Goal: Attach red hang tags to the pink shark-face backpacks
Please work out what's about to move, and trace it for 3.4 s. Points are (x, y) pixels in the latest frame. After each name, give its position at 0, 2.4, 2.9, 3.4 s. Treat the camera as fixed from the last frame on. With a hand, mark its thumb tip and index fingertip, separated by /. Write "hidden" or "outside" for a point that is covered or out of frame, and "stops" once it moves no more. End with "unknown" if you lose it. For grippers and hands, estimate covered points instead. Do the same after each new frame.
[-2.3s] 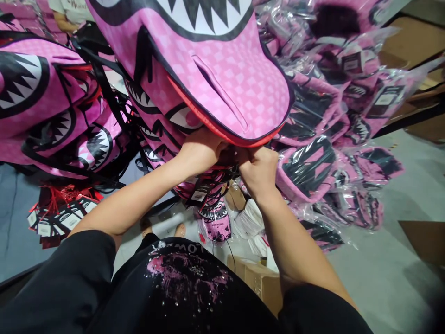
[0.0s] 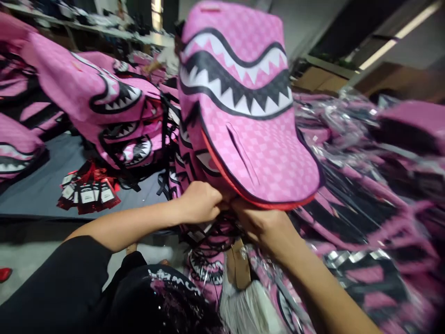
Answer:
pink shark-face backpack: (243, 111) (204, 107) (238, 117) (234, 118)
left hand: (221, 204)/(223, 204) (221, 202)/(228, 194) (218, 203)/(228, 200) (213, 195)/(225, 195)

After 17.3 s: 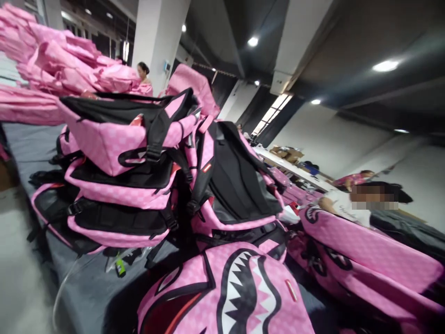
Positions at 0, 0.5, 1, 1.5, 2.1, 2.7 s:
clear plastic bag: hidden hidden hidden (138, 276) (133, 292) (139, 308)
flat dark red tag: hidden hidden hidden (156, 324) outside outside

